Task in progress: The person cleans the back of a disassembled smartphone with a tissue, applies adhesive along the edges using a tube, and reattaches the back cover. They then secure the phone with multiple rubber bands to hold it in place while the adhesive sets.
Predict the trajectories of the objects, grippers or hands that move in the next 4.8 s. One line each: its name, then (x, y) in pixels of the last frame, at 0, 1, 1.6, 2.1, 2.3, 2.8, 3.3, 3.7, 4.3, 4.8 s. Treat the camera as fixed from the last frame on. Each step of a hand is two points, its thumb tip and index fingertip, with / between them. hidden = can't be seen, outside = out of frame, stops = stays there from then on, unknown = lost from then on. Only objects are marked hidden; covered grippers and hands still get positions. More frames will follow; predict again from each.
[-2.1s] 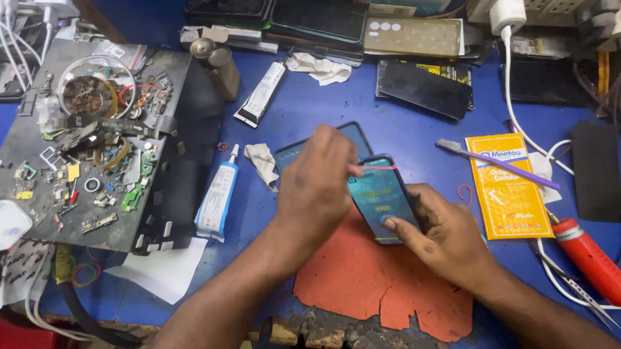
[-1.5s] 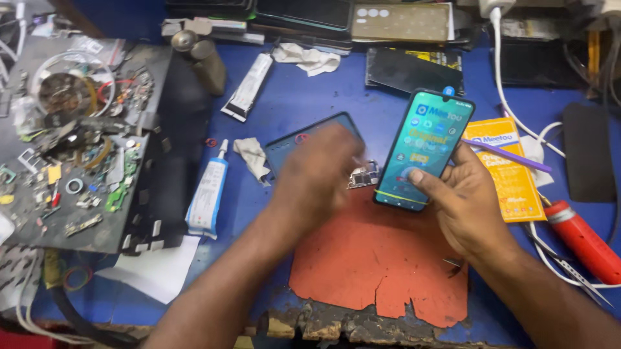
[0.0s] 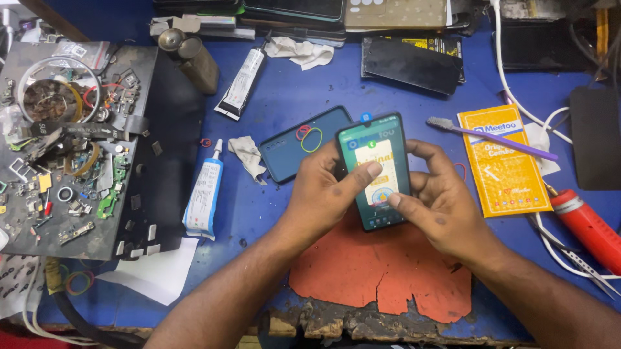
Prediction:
smartphone with yellow-backed screen: (376, 173) (369, 168) (366, 172) (401, 222) (391, 250) (387, 247) (382, 251) stops
folded white tissue: (540, 147) (540, 147) (540, 147) (540, 147) (540, 147) (540, 147) (540, 147) (540, 147) (529, 153) (491, 264)
left hand: (374, 166)/(374, 152) (366, 165)/(367, 151) (382, 201)/(378, 131) (415, 279)/(400, 181) (384, 293)/(350, 209) (351, 286)/(335, 222) (335, 286)/(321, 223) (296, 263)/(302, 256) (296, 266)/(303, 258) (338, 324)/(342, 303)
right hand: (394, 200)/(398, 147) (400, 194)/(414, 144) (392, 197)/(397, 153) (430, 271)/(445, 192) (458, 281)/(462, 204) (535, 270)/(542, 208) (555, 256)/(557, 225) (567, 151)/(573, 136) (543, 148)/(549, 136) (494, 310)/(491, 287)

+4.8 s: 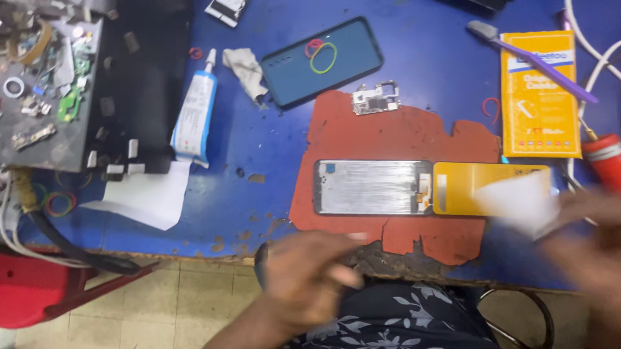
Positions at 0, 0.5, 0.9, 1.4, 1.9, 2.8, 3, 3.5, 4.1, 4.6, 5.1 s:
smartphone with yellow-backed screen: (390, 188) (390, 188) (367, 187) (365, 189) (340, 197) (328, 183) (326, 179) (323, 175) stops
folded white tissue: (519, 202) (375, 267) (391, 204) (381, 201) (318, 173) (311, 192) (307, 188) stops
left hand: (342, 260)/(349, 238) (367, 282)/(362, 281) (323, 220)/(310, 182) (324, 222)/(305, 151) (320, 222)/(299, 149) (314, 218)/(291, 144) stops
right hand: (512, 250)/(516, 226) (393, 294)/(387, 258) (397, 203)/(393, 192) (413, 227)/(378, 205) (342, 193)/(329, 176) (331, 204)/(323, 185) (329, 212)/(317, 189) (328, 211)/(316, 190) (328, 212)/(312, 187) stops

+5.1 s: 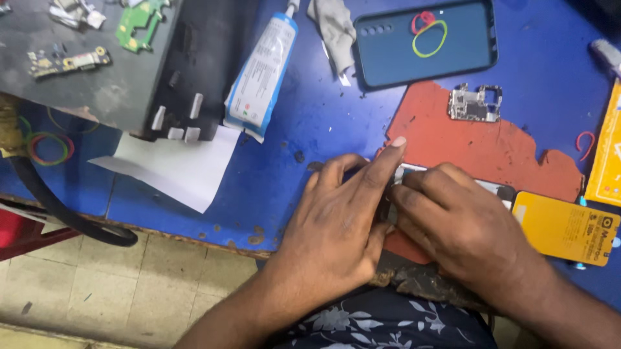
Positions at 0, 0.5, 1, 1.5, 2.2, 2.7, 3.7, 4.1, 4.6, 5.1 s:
smartphone with yellow-backed screen: (402, 178) (400, 181) (403, 180) (432, 202) (441, 202) (454, 204) stops
folded white tissue: (394, 194) (394, 194) (397, 193) (456, 203) (494, 229) (449, 216) (422, 225) (431, 226) (463, 247) (420, 226)
left hand: (381, 227)/(394, 140) (382, 227)/(394, 140) (383, 226)/(396, 141) (388, 228)/(396, 141) (394, 233)/(399, 139) (414, 239)/(405, 184) (379, 203)/(389, 192) (399, 212)/(402, 197) (446, 249)/(436, 239) (402, 218)/(402, 216)
right hand: (402, 225)/(393, 189) (401, 228)/(393, 192) (401, 226)/(395, 191) (466, 194)/(460, 188) (493, 208)/(499, 214) (463, 215)/(462, 200) (490, 221)/(481, 170) (461, 249)/(471, 237) (511, 213)/(478, 206) (470, 249)/(446, 226)

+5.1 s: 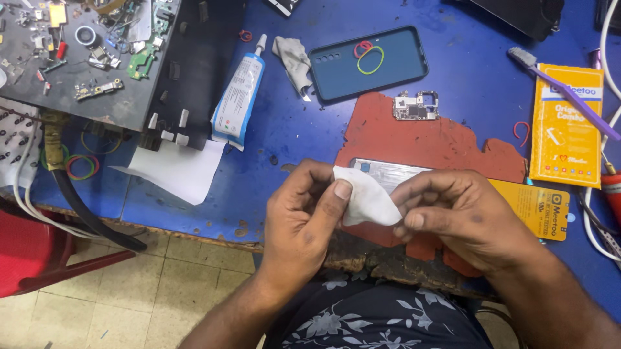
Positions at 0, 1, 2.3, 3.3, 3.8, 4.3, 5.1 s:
folded white tissue: (367, 198) (367, 187) (332, 175) (335, 175) (338, 173) (339, 175) (520, 140)
left hand: (344, 186)/(348, 188) (329, 188)/(326, 185) (318, 188)/(315, 184) (320, 186)/(316, 183) (321, 188)/(319, 183) stops
right hand: (413, 215)/(395, 202) (383, 195)/(383, 185) (365, 203)/(346, 178) (369, 204)/(346, 177) (374, 207)/(348, 178) (373, 207)/(350, 180) (524, 123)/(519, 123)

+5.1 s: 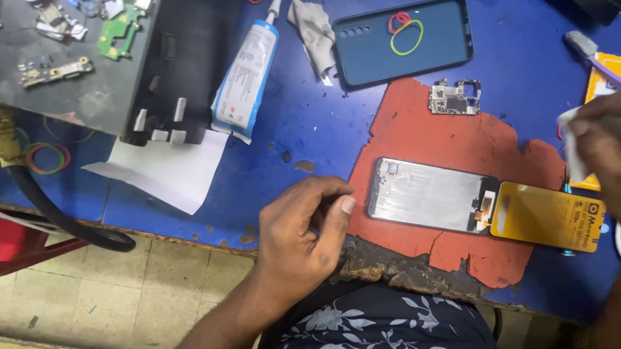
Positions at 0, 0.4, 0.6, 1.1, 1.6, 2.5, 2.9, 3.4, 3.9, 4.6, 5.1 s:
folded white tissue: (572, 145) (557, 139) (555, 134) (548, 125) (549, 103) (555, 114) stops
black adhesive tube with white label: hidden hidden hidden hidden hidden hidden (609, 146) (538, 184) (552, 143) (528, 159) (524, 163)
small black tube cap: hidden hidden hidden hidden hidden hidden (513, 69) (455, 187) (413, 158) (414, 164) (414, 164)
crumpled grey rag: (313, 35) (313, 35) (313, 35) (313, 35) (313, 35) (313, 35) (313, 35) (313, 35) (313, 35) (394, 102) (436, 118)
left hand: (348, 197)/(345, 190) (344, 193)/(344, 185) (366, 210)/(366, 177) (376, 239)/(379, 231) (373, 207)/(380, 199) outside outside (439, 174)/(441, 164) (387, 144)/(396, 122) (402, 92)/(406, 83) (424, 150)/(453, 109)
right hand: (578, 124)/(569, 123) (573, 122)/(561, 117) (567, 118)/(551, 114) (563, 114)/(553, 115) (560, 140)/(578, 121) (493, 223)/(510, 195) (591, 173)/(612, 135) (556, 174)/(567, 139) (575, 159)/(590, 134) (555, 181)/(587, 158) (547, 182)/(579, 159)

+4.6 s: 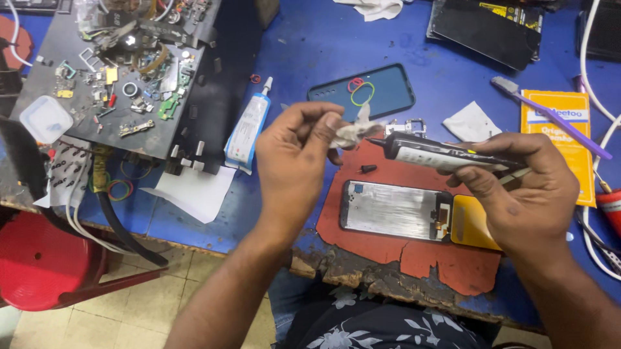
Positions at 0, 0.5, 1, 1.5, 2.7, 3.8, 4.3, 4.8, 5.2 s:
smartphone with yellow-backed screen: (408, 212) (408, 212) (408, 212) (408, 212) (408, 212) (394, 220) stops
black adhesive tube with white label: (444, 157) (442, 160) (439, 169) (433, 179) (452, 172) (408, 205) (409, 205) (411, 206) (413, 208)
crumpled grey rag: (353, 131) (379, 137) (369, 166) (372, 175) (323, 163) (306, 137) stops
left hand: (333, 116)/(339, 111) (352, 148)/(360, 120) (364, 159)/(357, 150) (359, 185)/(367, 161) (316, 147)/(320, 143) (379, 237)/(369, 209) stops
right hand: (465, 170)/(483, 151) (460, 172)/(477, 152) (462, 173)/(462, 157) (460, 181)/(450, 167) (474, 181)/(481, 161) (422, 213)/(431, 200) (423, 214)/(433, 200) (426, 215)/(435, 204) (432, 220)/(438, 209)

